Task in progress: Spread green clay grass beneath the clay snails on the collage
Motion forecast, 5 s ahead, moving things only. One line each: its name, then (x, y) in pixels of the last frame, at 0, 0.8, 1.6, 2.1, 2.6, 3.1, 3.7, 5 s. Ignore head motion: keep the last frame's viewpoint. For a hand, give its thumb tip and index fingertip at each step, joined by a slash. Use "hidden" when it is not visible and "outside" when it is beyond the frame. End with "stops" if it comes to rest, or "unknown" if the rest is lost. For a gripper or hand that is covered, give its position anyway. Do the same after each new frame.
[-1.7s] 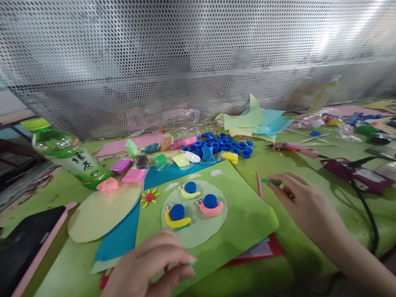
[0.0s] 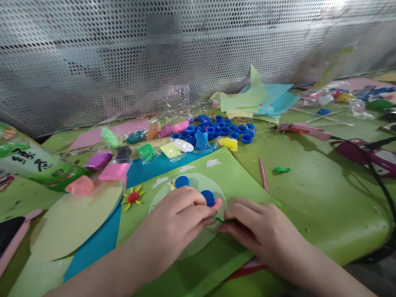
thin green clay strip: (220, 220) hidden hidden (217, 237) (215, 228) (217, 224) (217, 222) (219, 219)
left hand: (207, 218)/(217, 214) (221, 251)/(224, 257) (212, 231)/(219, 223) (208, 241)/(222, 238) (204, 232)/(212, 232) (205, 236)/(205, 230) (200, 229)/(204, 229) (205, 226)/(203, 226)
right hand: (222, 222)/(221, 225) (228, 265)/(212, 223) (218, 225)/(214, 211) (227, 233)/(223, 237) (229, 233)/(216, 225) (231, 225)/(223, 227) (235, 224)/(226, 225) (234, 223)/(228, 219)

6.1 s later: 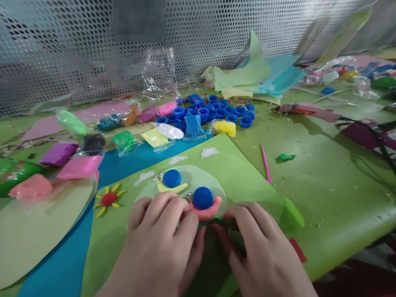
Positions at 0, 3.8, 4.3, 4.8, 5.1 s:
green clay lump: (285, 157) (285, 157) (285, 157) (280, 159) outside
right hand: (227, 223)/(224, 224) (228, 254)/(202, 235) (268, 218)/(249, 192) (290, 161)/(279, 159) outside

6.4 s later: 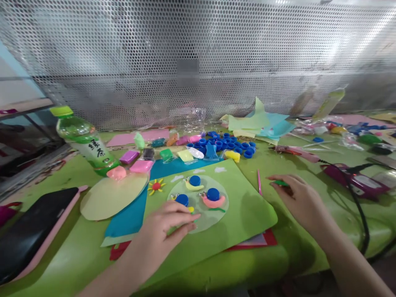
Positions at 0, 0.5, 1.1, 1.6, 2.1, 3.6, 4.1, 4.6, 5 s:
green clay lump: (280, 183) (242, 232) (283, 182) (272, 167) stops
small green clay piece: hidden (225, 237) hidden hidden hidden (204, 208) hidden hidden hidden
left hand: (194, 223)/(202, 218) (224, 234)/(229, 225) (186, 241)/(196, 243) (205, 192)/(196, 168) (200, 196)/(194, 173) (192, 205)/(205, 181) (191, 206)/(206, 189) (191, 210)/(205, 190) (189, 215)/(206, 197)
right hand: (270, 186)/(266, 183) (226, 231)/(228, 237) (278, 185)/(273, 182) (198, 201)/(194, 193) (203, 197)/(200, 201) (209, 203)/(207, 205) (212, 201)/(214, 211) (211, 207)/(211, 209) (218, 216)/(217, 219)

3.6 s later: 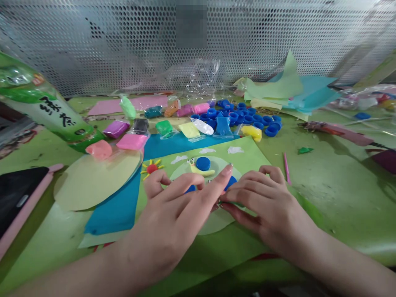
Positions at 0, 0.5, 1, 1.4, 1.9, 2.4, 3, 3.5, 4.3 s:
small green clay piece: (218, 204) hidden hidden hidden (205, 203) stops
left hand: (201, 201)/(227, 172) (200, 203)/(223, 182) (200, 207)/(223, 183) (197, 213)/(224, 194) (189, 212)/(211, 200) (177, 205)/(181, 158) (170, 234)/(190, 206) (181, 240)/(208, 232) unknown
right hand: (227, 201)/(223, 202) (229, 195)/(230, 207) (227, 203)/(226, 204) (237, 216)/(234, 218) (233, 222)/(220, 210) (215, 224)/(211, 205) (211, 230)/(205, 207) (225, 226)/(217, 202) (301, 167)/(281, 166)

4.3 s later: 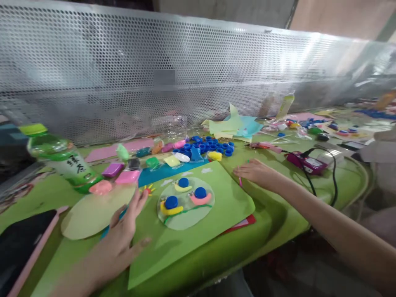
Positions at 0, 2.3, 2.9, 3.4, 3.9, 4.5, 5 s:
pink sculpting tool: (239, 179) (186, 217) (186, 220) (183, 218) (187, 220) (189, 205) (199, 203)
right hand: (246, 172)/(236, 174) (196, 217)/(182, 222) (191, 223)/(185, 226) (187, 220)/(181, 221) (189, 224)/(186, 226) (199, 206)/(187, 202) (197, 200)/(199, 203)

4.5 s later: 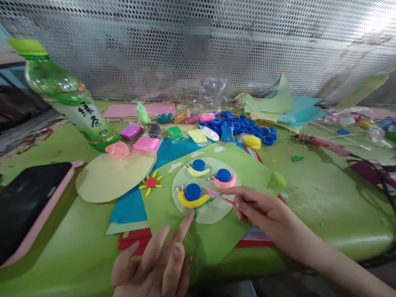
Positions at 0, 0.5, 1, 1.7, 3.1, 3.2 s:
pink sculpting tool: (224, 199) (248, 206) (219, 216) (213, 212) (220, 213) (222, 209)
left hand: (180, 254)/(188, 239) (180, 254)/(178, 218) (178, 258)/(178, 222) (178, 257)/(175, 234) stops
right hand: (237, 203)/(219, 193) (246, 202)/(243, 204) (237, 223)/(210, 216) (223, 219)/(201, 211) (226, 220)/(211, 215) (232, 216)/(217, 211)

